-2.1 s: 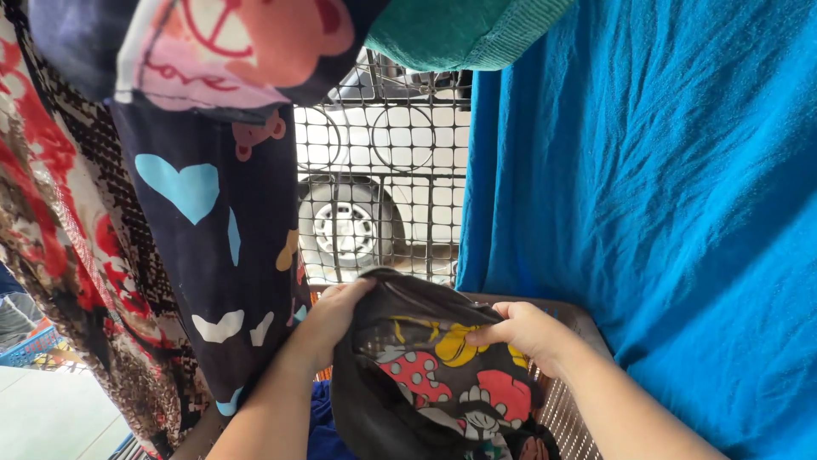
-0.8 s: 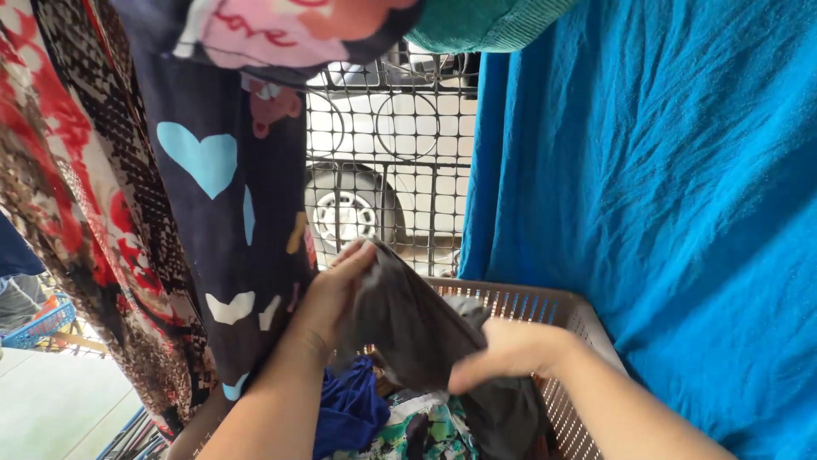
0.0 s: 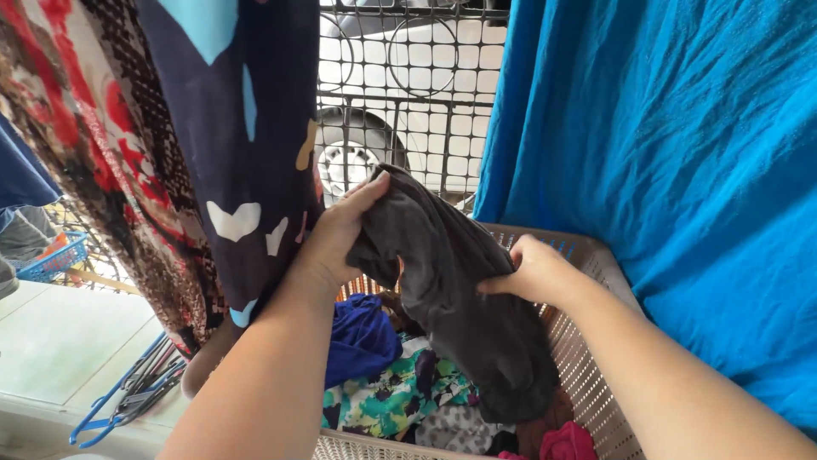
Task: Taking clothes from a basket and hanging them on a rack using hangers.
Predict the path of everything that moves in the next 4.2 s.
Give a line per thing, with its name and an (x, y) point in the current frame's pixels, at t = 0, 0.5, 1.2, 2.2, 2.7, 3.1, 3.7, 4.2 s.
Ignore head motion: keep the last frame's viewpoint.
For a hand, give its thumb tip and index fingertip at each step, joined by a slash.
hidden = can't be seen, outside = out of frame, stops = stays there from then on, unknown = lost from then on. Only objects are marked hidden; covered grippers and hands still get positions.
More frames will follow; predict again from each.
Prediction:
dark gray T-shirt: (460, 294) (449, 294) (465, 328) (431, 304) (440, 280) (458, 310) (462, 326) (435, 309)
left hand: (387, 182)/(402, 189) (395, 193)/(400, 180) (460, 261)/(457, 239) (325, 167)/(324, 158) (330, 157)/(323, 146) (397, 211)/(391, 188) (466, 258)/(472, 259) (413, 226)/(403, 236)
right hand: (482, 291)/(499, 269) (442, 282)/(437, 280) (457, 252)/(451, 247) (502, 290)/(524, 272) (537, 227)/(522, 221) (532, 221)/(508, 230) (485, 299)/(474, 265) (495, 332)/(478, 310)

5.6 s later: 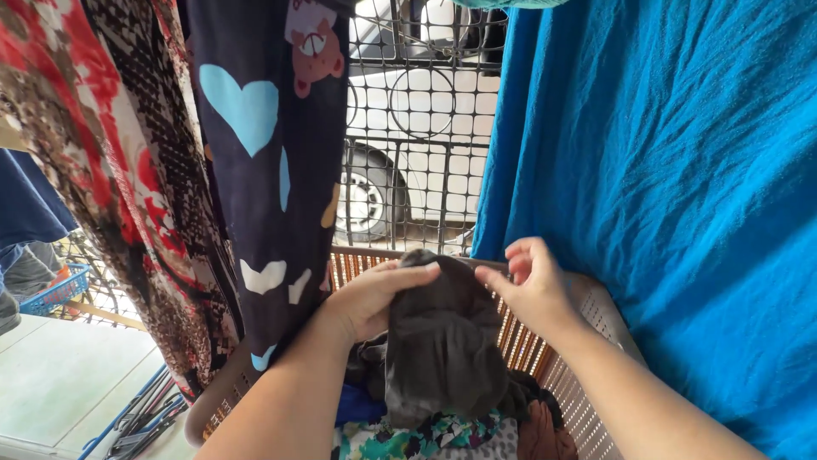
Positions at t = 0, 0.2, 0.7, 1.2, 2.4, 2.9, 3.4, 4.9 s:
dark gray T-shirt: (440, 342) (440, 344) (435, 341) (474, 324) (463, 348) (444, 352) (448, 398) outside
left hand: (437, 278)/(444, 287) (431, 258)/(439, 268) (431, 254)/(444, 265) (419, 248)/(425, 238) (377, 280)/(371, 253) (311, 290)/(308, 263) (385, 351)/(397, 324) unknown
right hand: (487, 264)/(504, 258) (466, 301)/(445, 295) (469, 306)/(457, 312) (542, 248)/(519, 249) (491, 264)/(498, 259) (507, 319)/(480, 312) (419, 353)/(393, 321) unknown

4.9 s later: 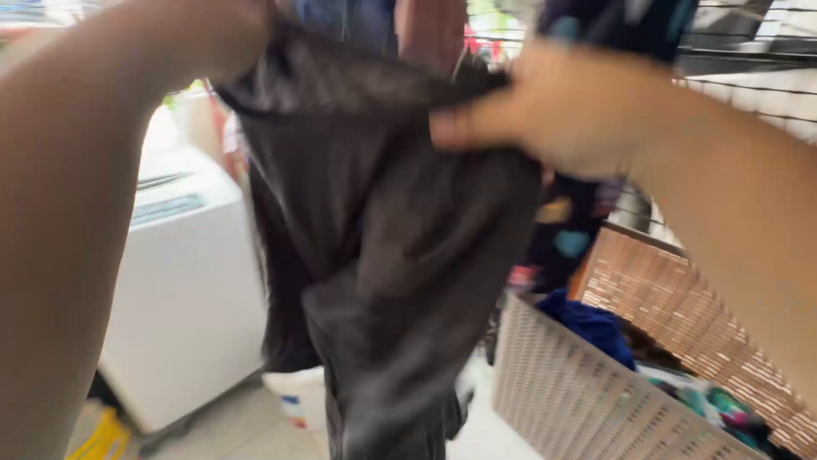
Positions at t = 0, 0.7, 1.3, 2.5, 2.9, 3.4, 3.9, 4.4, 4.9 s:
dark gray T-shirt: (389, 243) (291, 338) (330, 332) (324, 330) (286, 313) (299, 305) (285, 297) (274, 290) (273, 283)
black plastic hanger: hidden hidden hidden hidden (359, 263) (319, 212) (334, 202) (315, 203) (294, 216)
left hand: (226, 47)/(225, 61) (194, 247)/(233, 252) (257, 270)/(289, 262) (269, 281)/(295, 272) (245, 266)/(277, 259) (226, 272)/(266, 263) (209, 276)/(250, 266) (197, 268)/(238, 261) (193, 260)/(248, 246)
right hand: (417, 104)/(426, 112) (403, 269)/(399, 273) (389, 293)/(394, 302) (419, 286)/(413, 297) (381, 299)/(374, 311) (402, 244)/(392, 257) (423, 193)/(406, 211) (421, 188)/(404, 207) (407, 188)/(392, 212)

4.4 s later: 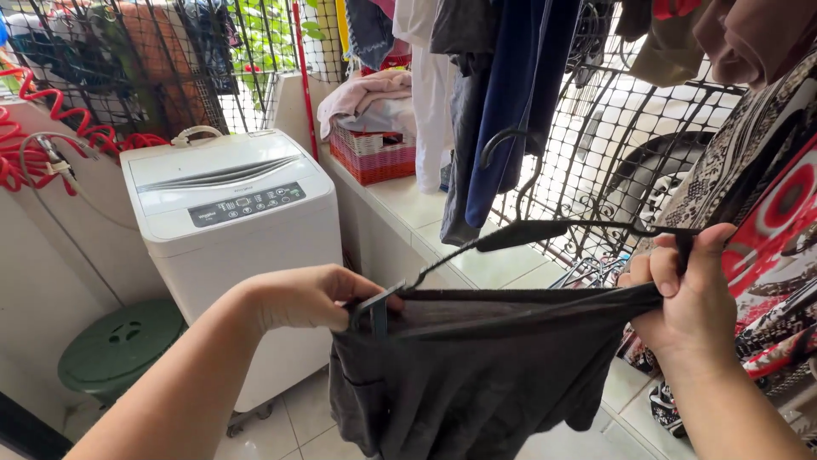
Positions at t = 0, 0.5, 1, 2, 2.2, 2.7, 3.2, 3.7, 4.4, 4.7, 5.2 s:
dark gray T-shirt: (472, 371) (479, 368) (446, 337) (559, 251) (591, 229) outside outside outside outside outside outside
black plastic hanger: (523, 236) (496, 258) (412, 226) (567, 82) (644, 30) outside outside outside hidden hidden hidden
blue clip hanger with small garments: (715, 41) (715, 41) (715, 41) (715, 41) (715, 41) (715, 41) (715, 41) (715, 41) outside outside outside
left hand: (354, 327)/(401, 312) (364, 327)/(428, 300) (403, 233)/(399, 255) (552, 69)/(527, 63) (500, 45)/(470, 68) outside outside outside outside outside outside
right hand: (737, 231)/(661, 247) (708, 230)/(641, 254) (576, 301)/(576, 297) (621, 105)/(628, 121) (713, 38)/(718, 68) outside outside unknown

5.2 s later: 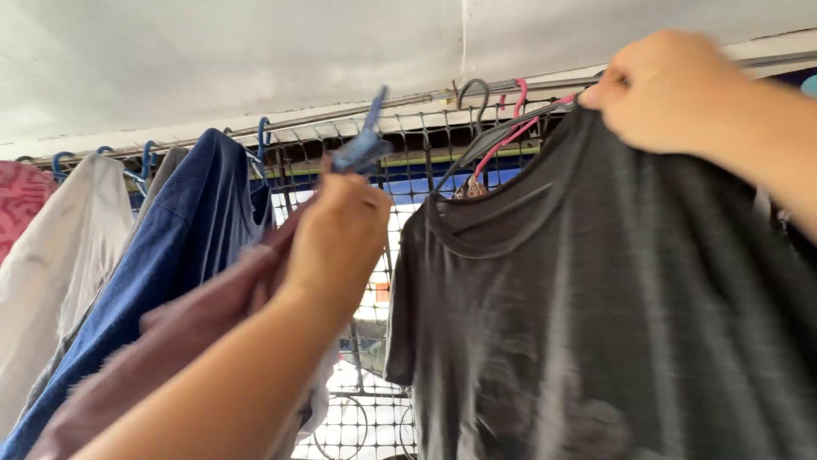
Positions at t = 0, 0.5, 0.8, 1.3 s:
dark gray T-shirt: (574, 300) (535, 293) (517, 283) (514, 272)
black plastic hanger: (489, 141) (473, 136) (474, 151) (477, 138)
blue clip hanger with small garments: (306, 243) (387, 225) (364, 215) (382, 207)
left hand: (355, 220)/(355, 192) (434, 222)/(423, 244) (426, 199)/(420, 206) (416, 150)/(410, 180)
right hand: (594, 95)/(619, 98) (536, 103)/(557, 113) (535, 114)/(557, 120) (540, 112)/(559, 115)

